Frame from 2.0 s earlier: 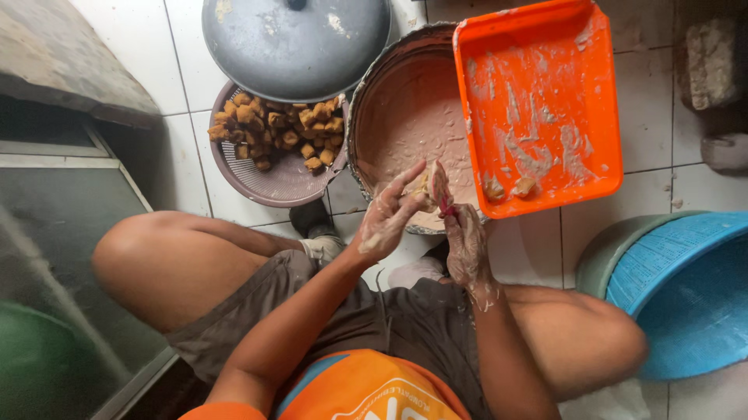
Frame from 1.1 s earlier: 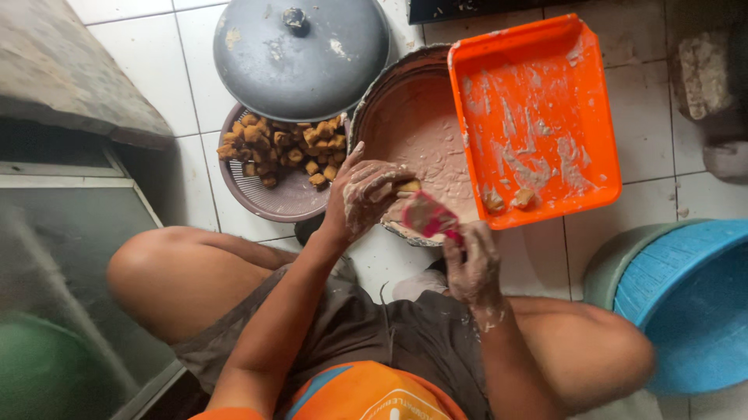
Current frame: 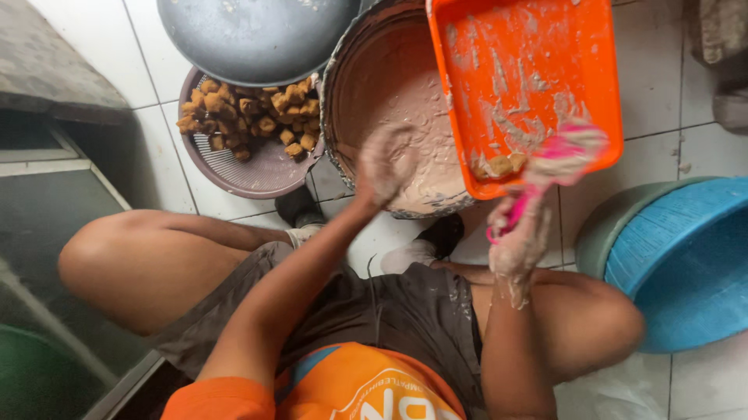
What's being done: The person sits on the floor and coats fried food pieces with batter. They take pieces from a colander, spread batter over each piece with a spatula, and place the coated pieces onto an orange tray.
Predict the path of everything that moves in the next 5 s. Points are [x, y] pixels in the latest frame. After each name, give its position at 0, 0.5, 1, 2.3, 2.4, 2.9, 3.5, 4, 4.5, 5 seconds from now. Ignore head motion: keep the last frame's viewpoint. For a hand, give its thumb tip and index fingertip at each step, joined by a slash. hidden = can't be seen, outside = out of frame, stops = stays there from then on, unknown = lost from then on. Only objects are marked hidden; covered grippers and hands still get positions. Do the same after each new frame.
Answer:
pink spatula: [538, 177] [405, 162] [402, 187] [418, 169] [417, 168] [414, 160] [431, 148] stops
left hand: [414, 148]/[414, 128] [281, 139]/[267, 127] [281, 134]/[279, 123] [268, 135]/[266, 124] [240, 131]/[231, 110] [179, 111]/[178, 105] [404, 158]/[412, 161] [403, 174]/[401, 156] [406, 174]/[401, 163] [402, 195]/[386, 189]
right hand: [538, 198]/[517, 196] [408, 170]/[414, 165] [414, 201]/[411, 198] [411, 189]/[416, 183] [410, 189]/[415, 183] [408, 180]/[412, 175] [402, 180]/[420, 165] [418, 162]/[418, 164] [417, 164]/[419, 158] [418, 173]/[417, 167]

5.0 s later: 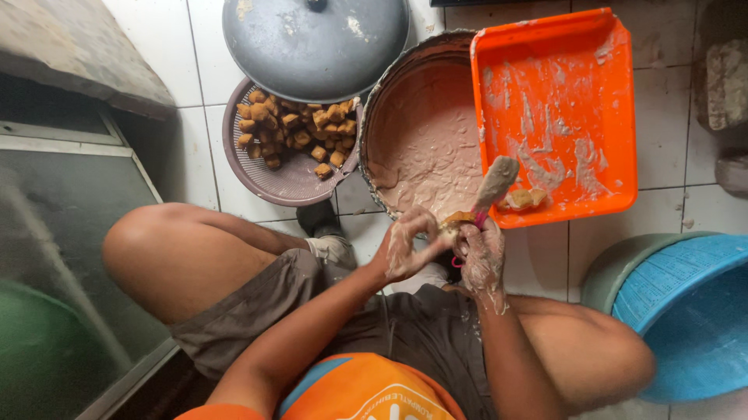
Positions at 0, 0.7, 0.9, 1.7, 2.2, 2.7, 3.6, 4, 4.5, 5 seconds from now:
pink spatula: [485, 204] [458, 214] [449, 203] [455, 205] [436, 213] [439, 242] [417, 207] [428, 230] [449, 227] [448, 206]
fried tofu piece: [459, 219] [428, 193] [433, 181] [426, 186] [412, 175] [470, 207] [576, 202] stops
left hand: [450, 244]/[434, 237] [427, 190]/[426, 194] [430, 193]/[426, 188] [432, 200]/[432, 176] [409, 183]/[419, 132] [462, 221]/[482, 174] [348, 152]/[330, 127] [314, 174]/[305, 171] [274, 157]/[248, 125] [296, 144]/[292, 138]
right hand: [464, 225]/[462, 219] [467, 218]/[447, 226] [455, 220]/[435, 221] [458, 224]/[467, 217] [446, 229]/[449, 225] [428, 242]/[430, 247] [427, 209]/[429, 210] [440, 247]/[437, 237] [451, 245]/[449, 236] [443, 224]/[444, 220]

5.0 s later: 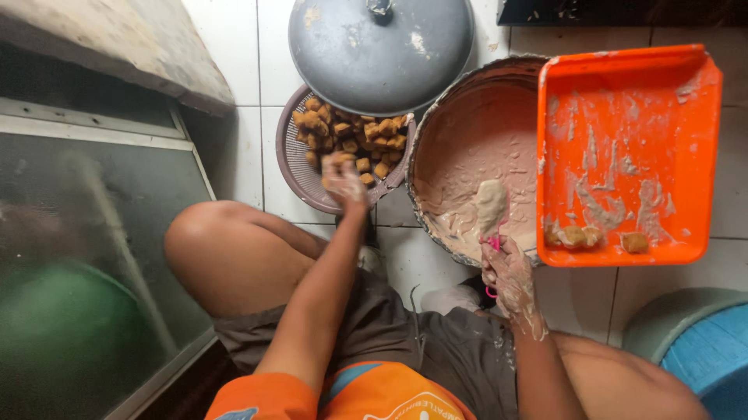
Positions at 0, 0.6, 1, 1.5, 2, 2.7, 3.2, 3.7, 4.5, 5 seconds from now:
pink spatula: [492, 229] [517, 235] [515, 237] [518, 240] [518, 237] [493, 228] [514, 233] [511, 227] [619, 278] [536, 241]
fried tofu piece: [339, 161] [480, 242] [486, 248] [488, 249] [491, 253] [475, 221] [497, 221] [503, 209] [546, 248] [627, 213]
left hand: [345, 149]/[342, 144] [467, 243]/[485, 225] [480, 250]/[487, 231] [476, 250]/[478, 245] [475, 250]/[484, 249] [477, 222]/[477, 212] [487, 237]/[478, 185] [488, 212]/[496, 165] [546, 259]/[539, 229] [415, 166]/[421, 158]
right hand: [485, 247]/[486, 242] [488, 249]/[493, 242] [486, 252]/[490, 247] [481, 258]/[496, 248] [497, 250]/[497, 242] [502, 250]/[489, 246] [512, 250]/[524, 244] [514, 247]/[506, 244] [617, 287]/[589, 276] [535, 261]/[521, 248]

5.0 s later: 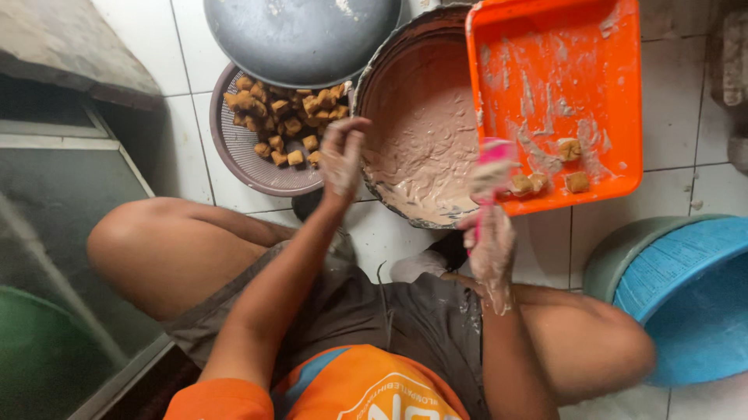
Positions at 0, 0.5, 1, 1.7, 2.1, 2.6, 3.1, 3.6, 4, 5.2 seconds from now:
pink spatula: [487, 192] [422, 193] [400, 193] [459, 180] [478, 184] [482, 184] [476, 182] [438, 187] [439, 180] [630, 199]
fried tofu piece: hidden hidden hidden [365, 137] [442, 197] [445, 199] [435, 206] [405, 160] [418, 168] [499, 197]
left hand: [359, 132]/[364, 123] [304, 154]/[300, 142] [319, 167]/[311, 155] [369, 141]/[367, 122] [439, 215]/[442, 188] [432, 207]/[429, 174] [429, 207]/[434, 194] [401, 167]/[401, 152] [404, 181]/[403, 145] [497, 212]/[495, 183]
right hand: [488, 211]/[474, 201] [433, 207]/[435, 197] [400, 195]/[404, 186] [443, 200]/[443, 195] [446, 206]/[456, 194] [455, 204]/[457, 197] [446, 201]/[453, 196] [445, 205]/[429, 205] [446, 203]/[446, 192] [605, 210]/[602, 201]

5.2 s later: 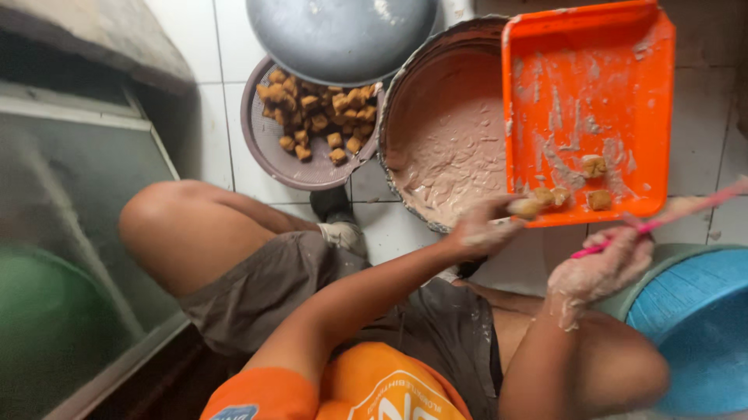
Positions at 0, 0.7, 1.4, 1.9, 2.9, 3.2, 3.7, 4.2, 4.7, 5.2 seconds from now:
pink spatula: [660, 219] [435, 196] [434, 202] [475, 196] [501, 193] [499, 193] [493, 188] [484, 191] [472, 189] [483, 190]
fried tofu piece: [525, 208] [593, 184] stops
fried tofu piece: hidden [354, 148] [354, 148] [351, 132] [460, 211] [458, 203] [457, 210] [446, 187] [461, 175] [458, 175]
left hand: [521, 223]/[520, 194] [322, 137]/[314, 126] [357, 162]/[346, 155] [358, 139]/[346, 118] [459, 231]/[440, 215] [454, 200]/[460, 195] [451, 202]/[460, 203] [439, 180]/[440, 186] [455, 178]/[454, 169] [447, 196]/[450, 170]
right hand: [634, 228]/[631, 220] [448, 210]/[446, 197] [447, 213]/[442, 202] [459, 216]/[464, 206] [468, 214]/[478, 208] [463, 211]/[476, 203] [470, 206]/[469, 200] [473, 202]/[461, 208] [482, 209]/[469, 203] [485, 205]/[489, 200]

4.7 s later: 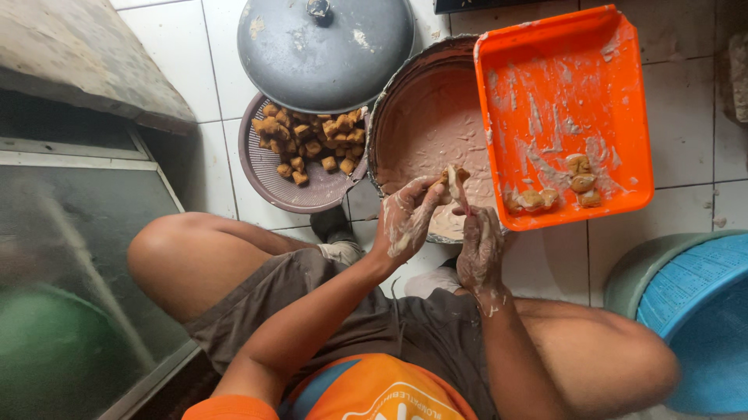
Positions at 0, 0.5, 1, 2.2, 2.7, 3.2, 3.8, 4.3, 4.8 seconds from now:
pink spatula: [460, 198] [472, 199] [482, 203] [427, 161] [421, 187] [416, 205] [436, 227] [447, 220] [467, 207]
fried tofu piece: [448, 187] [445, 186] [446, 184] [562, 197] stops
fried tofu piece: hidden hidden hidden hidden hidden hidden [327, 169] [324, 167] [437, 222]
left hand: [440, 189]/[440, 181] [435, 207]/[436, 182] [443, 207]/[436, 171] [428, 229]/[424, 216] [404, 240]/[407, 228] [282, 146]/[278, 139] [316, 184]/[305, 174] [340, 179]/[331, 167] [437, 220]/[434, 213]
right hand: [471, 217]/[460, 213] [474, 213]/[479, 208] [478, 218]/[495, 215] [436, 195]/[424, 185] unknown

